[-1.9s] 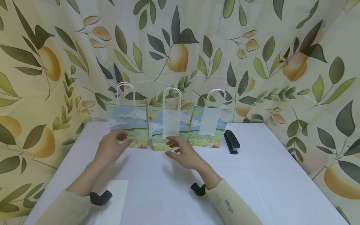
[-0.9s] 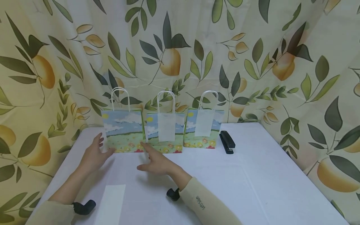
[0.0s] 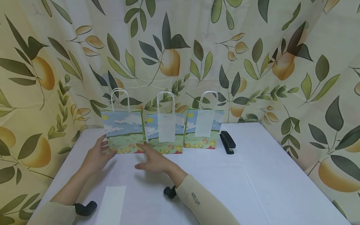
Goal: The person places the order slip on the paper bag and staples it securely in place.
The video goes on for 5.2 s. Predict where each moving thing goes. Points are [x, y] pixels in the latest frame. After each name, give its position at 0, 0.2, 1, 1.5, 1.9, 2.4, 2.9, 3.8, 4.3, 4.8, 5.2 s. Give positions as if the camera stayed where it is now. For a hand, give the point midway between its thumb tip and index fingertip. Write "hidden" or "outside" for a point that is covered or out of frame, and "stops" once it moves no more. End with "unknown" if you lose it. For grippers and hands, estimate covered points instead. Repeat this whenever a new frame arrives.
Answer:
landscape-print paper bag: [123, 132] [123, 132] [121, 135] [120, 136] [124, 137] [132, 140] [142, 144] [168, 154] stops
left hand: [118, 142] [118, 142] [113, 144] [110, 149] [113, 151] [119, 153] [129, 157] [156, 165] [158, 166] [159, 140] [168, 140]
right hand: [142, 154] [142, 154] [142, 157] [146, 158] [154, 157] [165, 157] [172, 147] [191, 142] [192, 140] [191, 141] [188, 139]

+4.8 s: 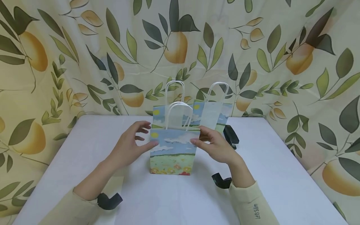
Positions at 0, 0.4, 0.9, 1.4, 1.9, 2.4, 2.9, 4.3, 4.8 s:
left hand: [162, 134] [171, 134] [171, 136] [168, 136] [167, 138] [165, 138] [154, 145] [122, 180] [121, 182]

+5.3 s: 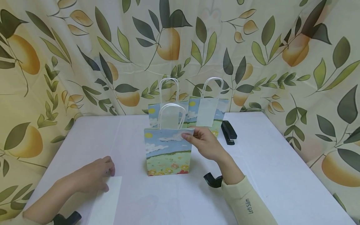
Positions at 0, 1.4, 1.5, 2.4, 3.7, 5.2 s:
white order slip: [106, 201] [109, 201] [110, 199] [127, 172] [157, 151] [166, 145]
left hand: [118, 184] [120, 181] [121, 181] [135, 160] [158, 134] [174, 135]

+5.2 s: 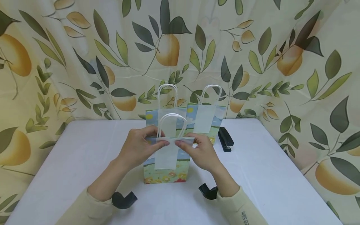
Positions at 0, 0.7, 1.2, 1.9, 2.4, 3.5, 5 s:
right hand: [183, 140] [183, 137] [184, 137] [184, 138] [190, 139] [233, 121] [231, 137]

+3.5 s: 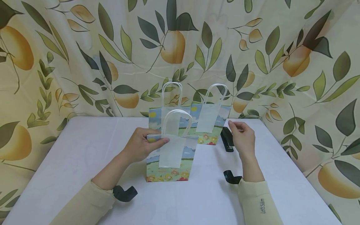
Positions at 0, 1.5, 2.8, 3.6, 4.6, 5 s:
black stapler: [227, 139] [226, 139] [235, 122] [236, 116] [222, 117] [219, 120]
right hand: [237, 122] [234, 137] [243, 121] [239, 115] [225, 120] [222, 123]

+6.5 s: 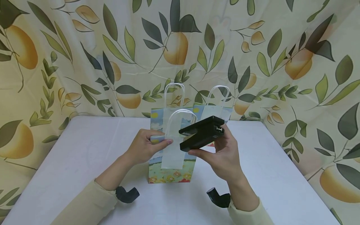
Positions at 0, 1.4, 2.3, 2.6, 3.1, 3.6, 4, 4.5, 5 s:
black stapler: [202, 133] [185, 128] stops
right hand: [202, 138] [188, 135] stops

